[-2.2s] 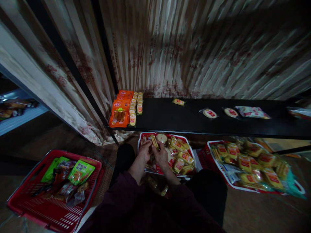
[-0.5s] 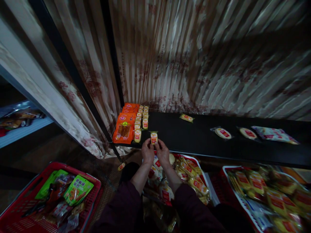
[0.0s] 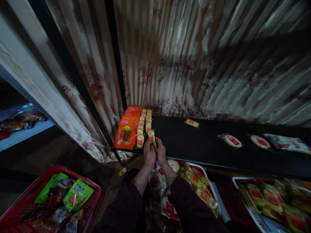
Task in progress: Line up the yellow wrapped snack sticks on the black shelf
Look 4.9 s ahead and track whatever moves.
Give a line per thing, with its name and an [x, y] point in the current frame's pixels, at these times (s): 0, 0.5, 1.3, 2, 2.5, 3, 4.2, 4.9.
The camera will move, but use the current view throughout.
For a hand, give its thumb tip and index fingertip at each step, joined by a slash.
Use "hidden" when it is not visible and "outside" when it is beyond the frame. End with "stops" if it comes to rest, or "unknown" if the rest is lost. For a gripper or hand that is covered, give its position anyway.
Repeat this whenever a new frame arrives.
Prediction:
yellow wrapped snack packet: [152, 136] [149, 133] stops
yellow wrapped snack packet: hidden hidden hidden hidden hidden hidden [174, 181] [168, 176]
left hand: [153, 146]/[152, 139] [152, 140]/[151, 135] [153, 140]/[151, 134] [151, 140]/[150, 134] [155, 152]/[156, 146] [165, 182]/[170, 177] [173, 185]/[172, 175] [164, 179]/[164, 170]
right hand: [154, 142]/[153, 138] [152, 140]/[151, 136] [153, 138]/[152, 132] [153, 139]/[151, 133] [159, 149]/[156, 146] [168, 176]/[164, 171] [176, 190]/[173, 180] [172, 183]/[172, 173]

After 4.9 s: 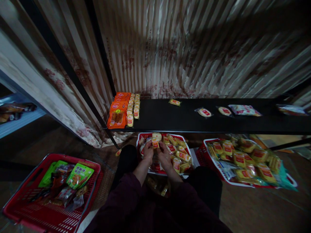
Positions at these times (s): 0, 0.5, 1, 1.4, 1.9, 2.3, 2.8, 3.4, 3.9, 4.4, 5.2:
yellow wrapped snack packet: [155, 144] [152, 142] [151, 142] [151, 141] [150, 141] [151, 144] [151, 143] [153, 140] [151, 134] [145, 125] [139, 116]
left hand: [153, 147]/[152, 141] [152, 147]/[150, 140] [152, 145]/[150, 141] [153, 144]/[151, 142] [151, 144]/[150, 143] [150, 144]/[149, 143] [151, 144]/[150, 142] [151, 144]/[150, 140] [149, 140]/[149, 136] [144, 132]/[143, 127] [139, 124]/[139, 119]
right hand: [158, 148]/[158, 142] [155, 146]/[155, 141] [156, 145]/[155, 140] [156, 144]/[155, 139] [156, 145]/[154, 140] [156, 145]/[154, 142] [154, 146]/[152, 142] [154, 144]/[154, 143] [153, 140]/[152, 137] [148, 129]/[147, 126] [141, 121]/[141, 118]

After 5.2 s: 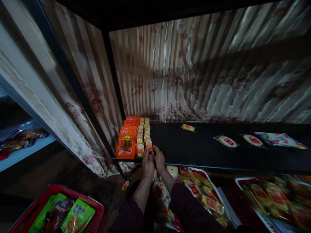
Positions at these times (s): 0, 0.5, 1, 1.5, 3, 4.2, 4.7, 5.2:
yellow wrapped snack packet: hidden hidden hidden hidden hidden [199, 214] [190, 204] [175, 193]
left hand: [149, 155]/[150, 149] [151, 157]/[151, 149] [151, 156]/[150, 150] [150, 157]/[149, 151] [151, 166]/[153, 158] outside/[194, 227] [188, 230]/[186, 209] [173, 203]/[174, 197]
right hand: [152, 151]/[152, 147] [151, 150]/[152, 146] [152, 152]/[150, 147] [151, 152]/[150, 147] [158, 160]/[156, 155] [196, 217]/[201, 205] [189, 208]/[192, 195] [174, 200]/[177, 185]

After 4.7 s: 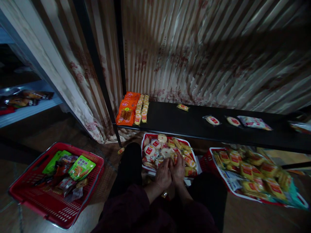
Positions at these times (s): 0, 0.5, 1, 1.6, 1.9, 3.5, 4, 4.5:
yellow wrapped snack packet: [174, 157] [164, 149] [159, 149] [155, 147] [154, 146] [153, 145] [152, 144] [152, 140]
left hand: [169, 170]/[170, 160] [161, 155]/[162, 152] unknown
right hand: [172, 159]/[176, 152] [162, 153]/[167, 145] [158, 158]/[161, 147] [158, 153]/[160, 146] [158, 152]/[159, 145] [157, 151]/[156, 146] [156, 149]/[155, 145] [155, 145]/[154, 142]

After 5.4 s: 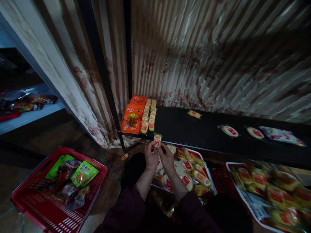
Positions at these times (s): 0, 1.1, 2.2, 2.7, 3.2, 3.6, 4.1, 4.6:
yellow wrapped snack packet: [157, 140] [153, 128] stops
left hand: [156, 149]/[157, 144] [153, 139]/[153, 131] [151, 141]/[154, 133] [152, 139]/[154, 132] [152, 139]/[154, 132] [153, 140]/[154, 132] [156, 149]/[159, 142] [159, 152]/[163, 144]
right hand: [159, 147]/[159, 143] [155, 133]/[155, 130] [155, 134]/[156, 129] [155, 134]/[154, 127] [155, 134]/[155, 128] [156, 135]/[156, 129] [164, 143]/[163, 139] [172, 144]/[170, 140]

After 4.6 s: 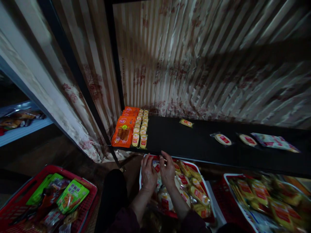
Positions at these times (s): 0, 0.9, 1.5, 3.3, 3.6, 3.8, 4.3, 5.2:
left hand: [150, 167]/[154, 157] [163, 176]/[170, 170] [159, 176]/[164, 169] unknown
right hand: [163, 157]/[162, 153] [190, 162]/[188, 156] [189, 163]/[186, 160] [176, 174]/[172, 170] [176, 172]/[172, 170] [178, 169]/[176, 168] [180, 175]/[181, 168] [174, 173]/[172, 166]

